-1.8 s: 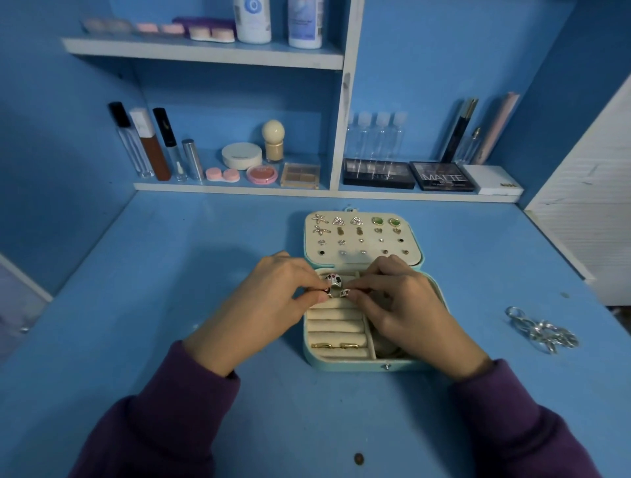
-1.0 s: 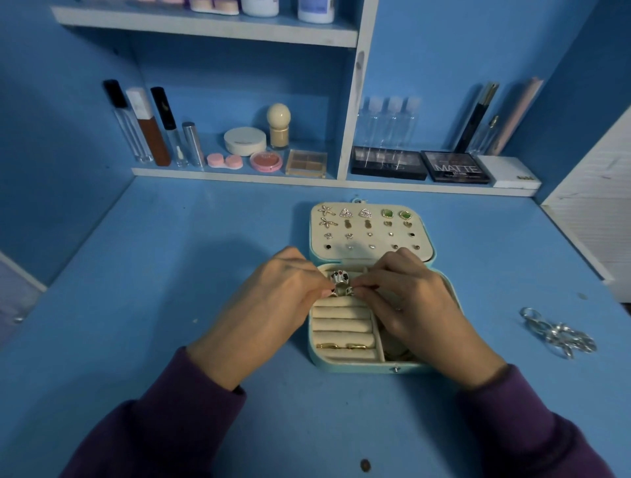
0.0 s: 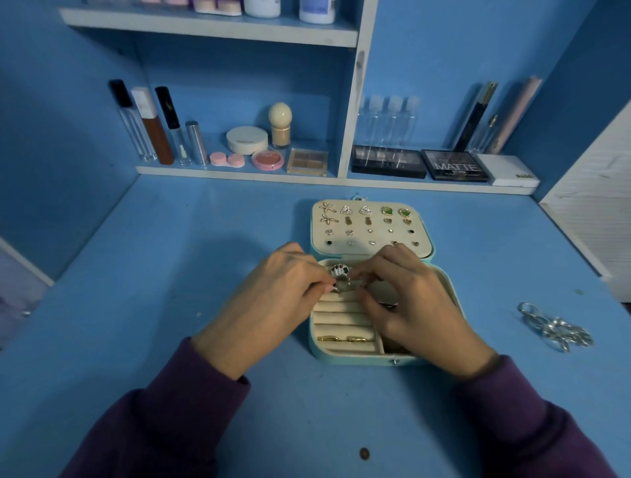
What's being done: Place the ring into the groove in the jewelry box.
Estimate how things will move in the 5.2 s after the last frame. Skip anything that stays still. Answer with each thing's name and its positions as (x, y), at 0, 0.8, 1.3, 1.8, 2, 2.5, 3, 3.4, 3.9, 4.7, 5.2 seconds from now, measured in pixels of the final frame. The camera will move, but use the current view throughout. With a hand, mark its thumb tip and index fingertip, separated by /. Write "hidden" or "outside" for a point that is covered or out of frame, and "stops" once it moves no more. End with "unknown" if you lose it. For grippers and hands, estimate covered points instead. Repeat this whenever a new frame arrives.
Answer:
left hand: (330, 288)/(329, 296) (338, 280)/(342, 269) (364, 298)/(345, 298) (355, 297)/(345, 293) (354, 296)/(340, 303) (351, 297)/(336, 305) (350, 299)/(340, 298) (350, 299)/(344, 293) (342, 295)/(350, 285) (480, 322)/(491, 310) (480, 320)/(492, 306)
right hand: (361, 286)/(351, 277) (359, 276)/(356, 287) (359, 276)/(353, 275) (360, 276)/(352, 269) (356, 278)/(347, 271) (354, 284)/(347, 283) (357, 283)/(356, 284) (355, 283)/(354, 287) (375, 262)/(372, 270) (542, 332)/(550, 323) (512, 324)/(517, 325)

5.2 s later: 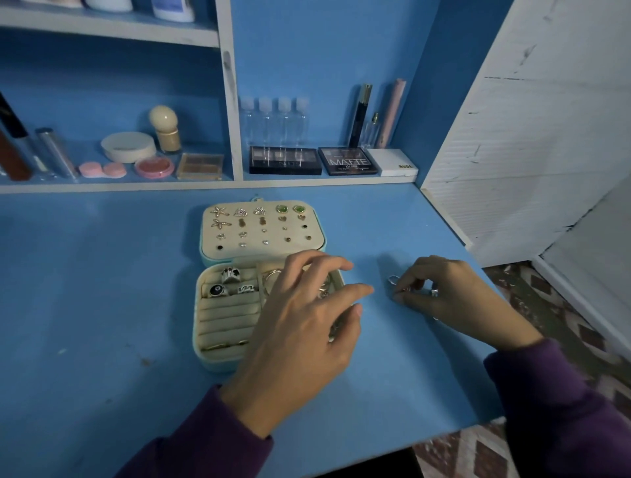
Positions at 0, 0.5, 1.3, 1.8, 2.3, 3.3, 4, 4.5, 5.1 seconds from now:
silver butterfly ring: hidden (345, 279) (319, 271) (303, 272) (184, 275) (196, 281) (199, 290) (214, 303) (216, 306)
thin silver ring: hidden hidden hidden hidden (250, 287) (244, 301) stops
left hand: (352, 300)/(364, 285) (359, 290)/(357, 265) (326, 279)/(323, 265) (308, 280)/(304, 265) (191, 279)/(195, 260) (201, 287)/(208, 269) (203, 294)/(209, 276) (218, 307)/(220, 292) (220, 304)/(222, 293)
right hand: (394, 299)/(397, 298) (356, 271)/(350, 260) (384, 286)/(388, 284) (376, 273)/(374, 276) (251, 284)/(249, 287) (251, 298)/(255, 302) (255, 267)/(257, 272) (251, 274)/(250, 277) (247, 275)/(246, 278)

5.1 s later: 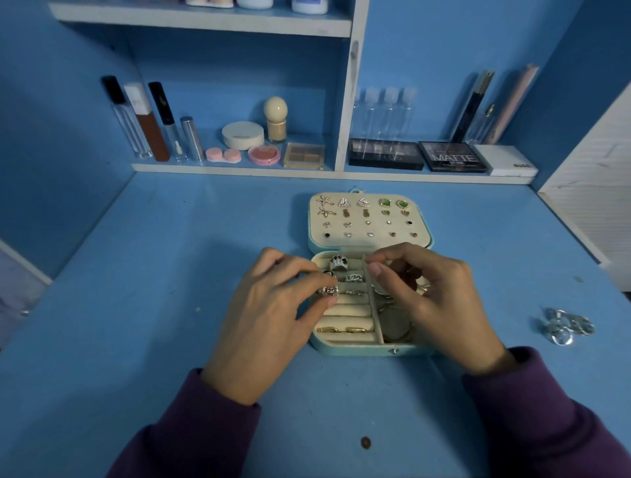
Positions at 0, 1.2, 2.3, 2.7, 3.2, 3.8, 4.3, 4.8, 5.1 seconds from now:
silver spider-shaped ring: hidden hidden (548, 318) (423, 270) (351, 283) (335, 246) (309, 249) (320, 321) (323, 324)
chunky silver patterned ring: hidden hidden (560, 275) (461, 267) (381, 283) (379, 288) (354, 288) (356, 296) (356, 296)
left hand: (337, 290)/(334, 279) (486, 313)/(487, 303) (564, 322)/(541, 312) (431, 290)/(430, 262) (341, 271)/(349, 255) (336, 252)/(338, 230) (309, 239)/(324, 230) (334, 311)/(343, 305) (339, 314)/(345, 313)
right hand: (371, 265)/(366, 268) (569, 305)/(559, 305) (552, 289)/(554, 267) (454, 289)/(449, 255) (381, 283)/(372, 269) (383, 285)/(365, 268) (360, 292)/(345, 276) (361, 297)/(353, 288) (363, 295)/(354, 284)

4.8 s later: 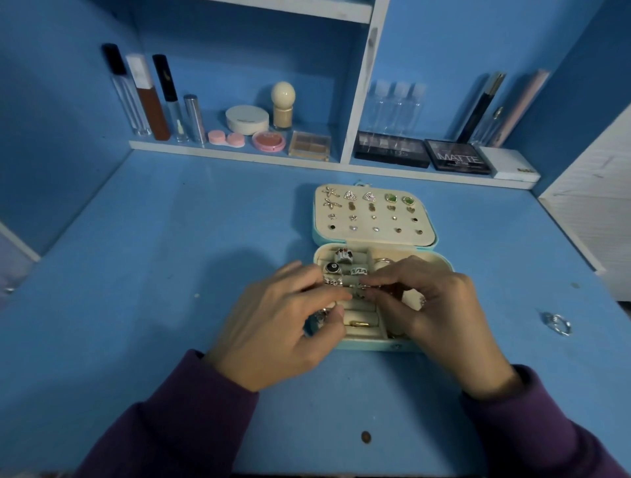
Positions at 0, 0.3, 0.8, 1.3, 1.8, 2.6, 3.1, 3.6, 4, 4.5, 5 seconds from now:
silver spider-shaped ring: (324, 313) (327, 317) (327, 323) (332, 277) (347, 251) (344, 251) (355, 284) (348, 294) stops
chunky silver patterned ring: (362, 290) (362, 289) (359, 294) (384, 282) (417, 273) (401, 261) (407, 279) (397, 284) (396, 283) (397, 286) (391, 290)
left hand: (341, 303)/(348, 298) (345, 307)/(350, 306) (347, 311)/(346, 317) (345, 284)/(357, 261) (340, 257)/(343, 239) (337, 254)/(352, 261) (367, 343)/(346, 303) (366, 338)/(343, 314) (363, 339)/(344, 310) (366, 341)/(335, 306) (360, 318)/(339, 298)
right hand: (367, 291)/(359, 282) (370, 289)/(361, 277) (368, 291)/(360, 287) (387, 275)/(375, 257) (396, 252)/(375, 250) (350, 272)/(342, 244) (353, 298)/(352, 274) (351, 307)/(344, 284) (349, 308)/(345, 284) (351, 301)/(339, 282) (400, 275)/(366, 251)

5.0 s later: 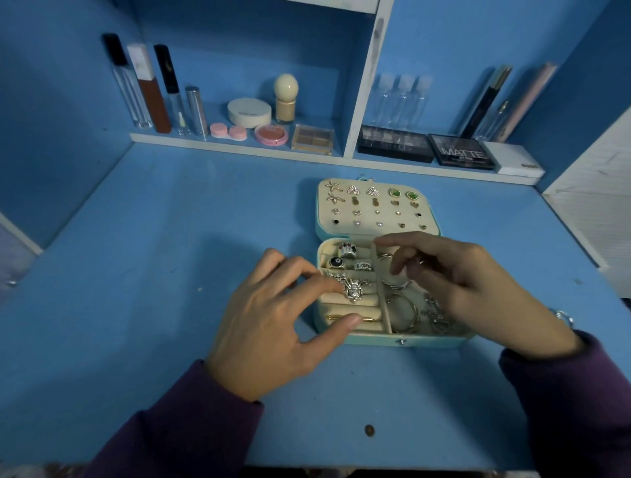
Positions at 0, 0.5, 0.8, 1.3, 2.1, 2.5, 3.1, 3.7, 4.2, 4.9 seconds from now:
chunky silver patterned ring: (396, 285) (390, 289) (379, 290) (363, 303) (366, 311) (368, 308) stops
silver ribbed ring: (562, 316) (562, 316) (562, 316) (562, 316) (562, 316) (562, 316) (562, 316) (544, 307) (360, 282) (335, 299)
left hand: (365, 312)/(343, 292) (369, 330)/(359, 309) (368, 331)/(360, 316) (369, 331)/(357, 319) (368, 330)/(358, 320) (367, 334)/(358, 298) (363, 310)/(354, 276) (359, 302)/(351, 268) (347, 329)/(328, 303) (345, 324)/(324, 309)
right hand: (405, 269)/(371, 245) (376, 298)/(363, 277) (366, 300)/(353, 284) (366, 301)/(365, 303) (371, 305)/(370, 312) (398, 306)/(366, 309) (557, 295)/(540, 292) (538, 305)/(540, 304) (353, 290)/(365, 287) (343, 302)/(344, 296)

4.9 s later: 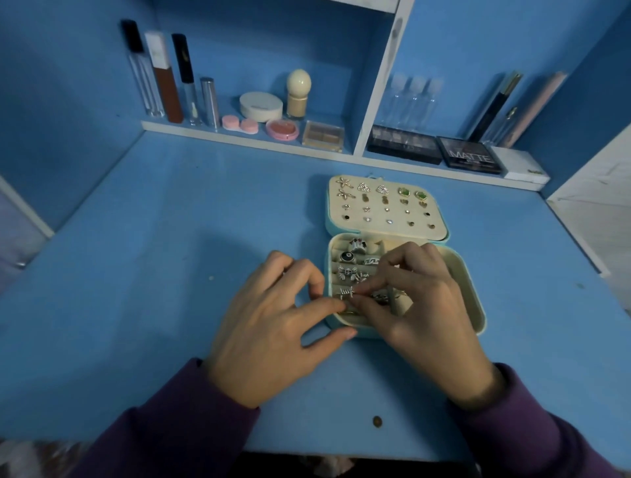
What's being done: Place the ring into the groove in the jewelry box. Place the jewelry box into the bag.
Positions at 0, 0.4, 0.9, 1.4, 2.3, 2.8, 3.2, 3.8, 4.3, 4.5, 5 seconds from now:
mint green jewelry box: (394, 261) (394, 261) (394, 261) (387, 264) (417, 277) (409, 283) (407, 281) (378, 219) (388, 215) stops
left hand: (356, 317)/(335, 302) (353, 316)/(340, 288) (341, 234)/(344, 213) (330, 184)/(338, 197) (343, 233)/(373, 196) (330, 304)/(356, 269) (357, 328)/(355, 278) (325, 258)/(330, 214) (369, 198)/(355, 166) (364, 208)/(357, 168) (364, 211)/(360, 169)
right hand: (354, 295)/(355, 289) (360, 295)/(359, 296) (449, 210)/(443, 207) (435, 197)/(429, 209) (510, 261)/(483, 222) (495, 327)/(464, 282) (460, 327)/(453, 275) (420, 264)/(415, 219) (402, 238)/(371, 213) (379, 255)/(371, 217) (368, 259)/(370, 219)

